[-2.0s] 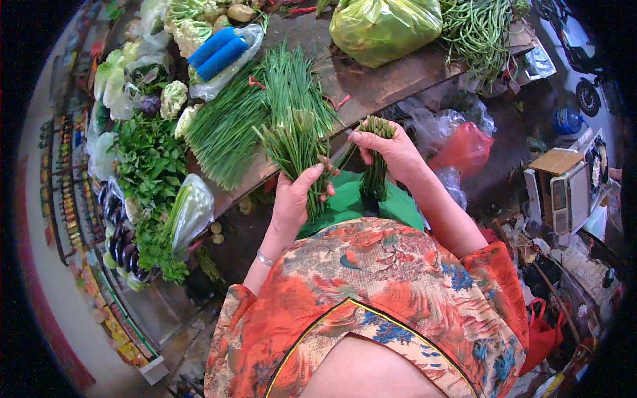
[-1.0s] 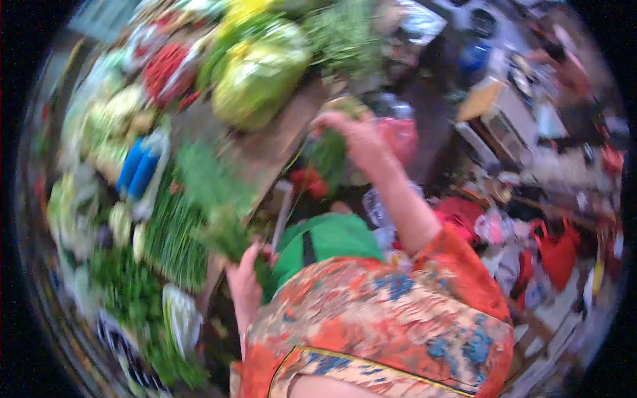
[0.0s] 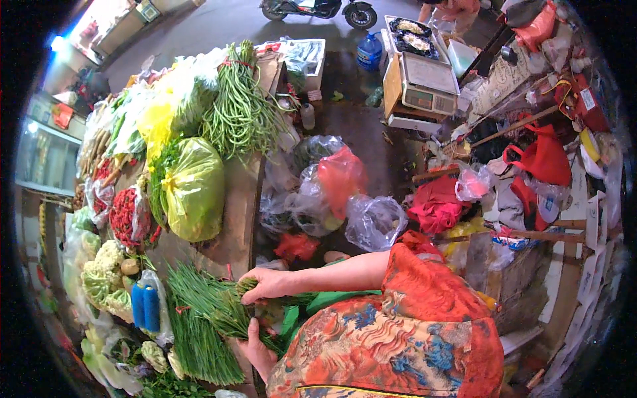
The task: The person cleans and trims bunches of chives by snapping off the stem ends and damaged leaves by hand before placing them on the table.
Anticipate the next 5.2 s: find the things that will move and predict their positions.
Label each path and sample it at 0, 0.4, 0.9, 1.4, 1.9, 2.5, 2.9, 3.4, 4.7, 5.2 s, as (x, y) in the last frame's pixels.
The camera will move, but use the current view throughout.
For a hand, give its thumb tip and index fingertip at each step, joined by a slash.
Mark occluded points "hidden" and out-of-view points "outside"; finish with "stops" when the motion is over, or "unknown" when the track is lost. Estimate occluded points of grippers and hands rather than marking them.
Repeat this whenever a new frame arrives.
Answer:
loose bunch of chives: (234, 318) (235, 315) (244, 316) (249, 330) (245, 330) (250, 328) (247, 326) (249, 325) (244, 330) (244, 333)
thick aligned bunch of chives: (267, 293) (265, 293) (271, 273) (262, 257) (272, 270) (266, 281) (260, 260) (266, 288) (267, 283) (267, 255)
left hand: (251, 318)/(244, 315) (257, 316)/(243, 310) (259, 317)/(253, 312) (264, 329)/(260, 322) (260, 328)/(259, 322) (263, 326)/(260, 318) (263, 325)/(263, 319) (258, 321)/(259, 316) (250, 326)/(255, 322) (255, 327)/(258, 325)
right hand: (244, 302)/(247, 301) (242, 303)/(244, 301) (249, 276)/(251, 277) (249, 267)/(252, 264) (268, 287)/(261, 281) (247, 268)/(246, 268) (250, 279)/(241, 272) (254, 296)/(249, 294) (250, 292)/(252, 291) (251, 270)/(247, 263)

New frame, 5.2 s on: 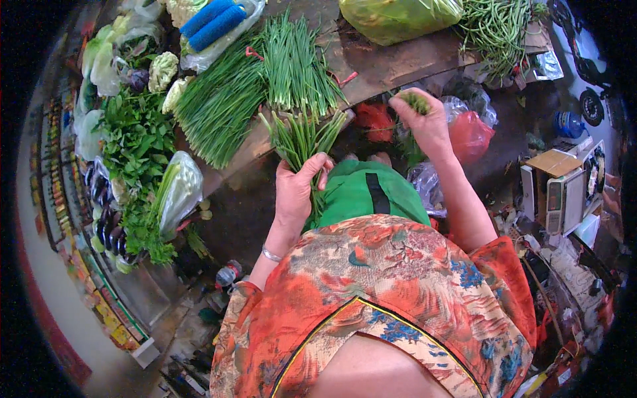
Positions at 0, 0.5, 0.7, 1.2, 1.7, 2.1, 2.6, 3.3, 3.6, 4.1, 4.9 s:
loose bunch of chives: (304, 146) (316, 146) (313, 145) (316, 145) (311, 150) (314, 149) (299, 151) (242, 176) (231, 178) (228, 173) (280, 156)
thick aligned bunch of chives: (414, 121) (369, 142) (370, 143) (416, 106) (391, 129) (382, 135) (351, 134) (205, 42) (208, 100) hidden hidden
left hand: (323, 155)/(325, 156) (332, 153)/(335, 143) (329, 150)/(335, 145) (331, 154)/(343, 157) (332, 156)/(332, 157) (332, 154)/(335, 159) (320, 155)/(326, 150) (254, 174)/(258, 170) (242, 178)/(247, 174) (239, 175)/(245, 171) (296, 161)/(303, 156)
right hand: (385, 109)/(387, 101) (350, 127)/(347, 122) (359, 124)/(356, 123) (380, 109)/(381, 101) (365, 119)/(371, 121) (357, 135)/(359, 123) (344, 113)/(341, 113) (198, 46)/(187, 39) (193, 125)/(184, 115) (189, 131)/(180, 120) (308, 143)/(304, 142)

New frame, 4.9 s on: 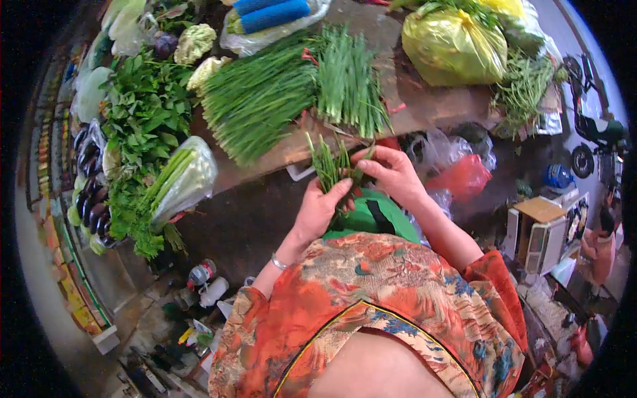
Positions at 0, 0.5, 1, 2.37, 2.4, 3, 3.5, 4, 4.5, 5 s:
loose bunch of chives: (331, 169) (363, 180) (370, 182) (369, 180) (370, 180) (370, 183) (359, 177) (360, 178) (350, 174) (359, 174)
thin bunch of chives: hidden hidden hidden (428, 180) (425, 179) (414, 180) (423, 181) (420, 185) (402, 187) (397, 189)
left hand: (349, 179)/(354, 175) (380, 189)/(381, 186) (386, 192)/(387, 188) (387, 191)/(391, 189) (388, 192)/(392, 190) (387, 196)/(394, 193) (376, 185)/(380, 181) (379, 187)/(383, 185) (371, 182)/(376, 183) (385, 192)/(383, 183)
right hand: (362, 163)/(356, 161) (402, 167)/(389, 163) (407, 184)/(402, 170) (409, 167)/(402, 156) (403, 168)/(396, 159) (395, 177)/(389, 161) (406, 155)/(403, 156) (400, 170)/(393, 167) (401, 171)/(394, 174) (399, 176)/(393, 177)

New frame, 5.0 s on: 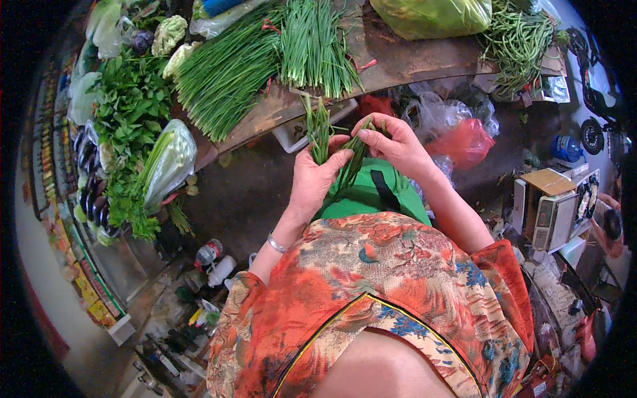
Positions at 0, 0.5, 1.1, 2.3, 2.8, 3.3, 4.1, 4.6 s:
loose bunch of chives: (318, 134) (317, 134) (290, 131) (333, 141) (342, 143) (348, 144) stops
thin bunch of chives: (361, 147) (362, 144) (399, 136) (388, 131) (384, 126) (401, 114) (403, 115) (385, 132)
left hand: (348, 151)/(347, 142) (343, 149)/(343, 149) (322, 138)/(324, 139) (344, 153)/(353, 154) (349, 154)/(357, 157) (349, 153)/(362, 162) (348, 153)/(363, 164) (352, 156)/(361, 166)
right hand: (361, 133)/(357, 134) (360, 137)/(355, 135) (385, 136)/(381, 132) (359, 121)/(358, 121) (358, 128)/(358, 127) (379, 116)/(381, 110) (377, 111)/(377, 112) (371, 111)/(359, 116)

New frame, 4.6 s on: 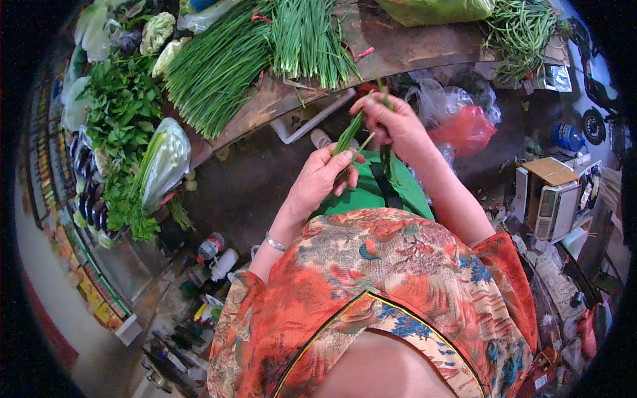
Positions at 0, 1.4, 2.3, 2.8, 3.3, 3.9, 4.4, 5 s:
thin bunch of chives: (385, 124) (380, 130) (240, 47) hidden hidden hidden hidden hidden
left hand: (351, 150)/(361, 160) (335, 142)/(339, 140) (303, 166)/(299, 145) (268, 155)/(271, 139) (286, 144)/(295, 131) (370, 100)/(391, 73) (378, 79)/(394, 56) (405, 88)/(399, 76)
right hand: (370, 102)/(357, 107) (365, 142)/(362, 113) (210, 76)/(210, 65) (184, 125)/(172, 104) (328, 129)/(332, 121) (380, 207)/(384, 195) (411, 242)/(413, 237) (508, 209)/(508, 205)

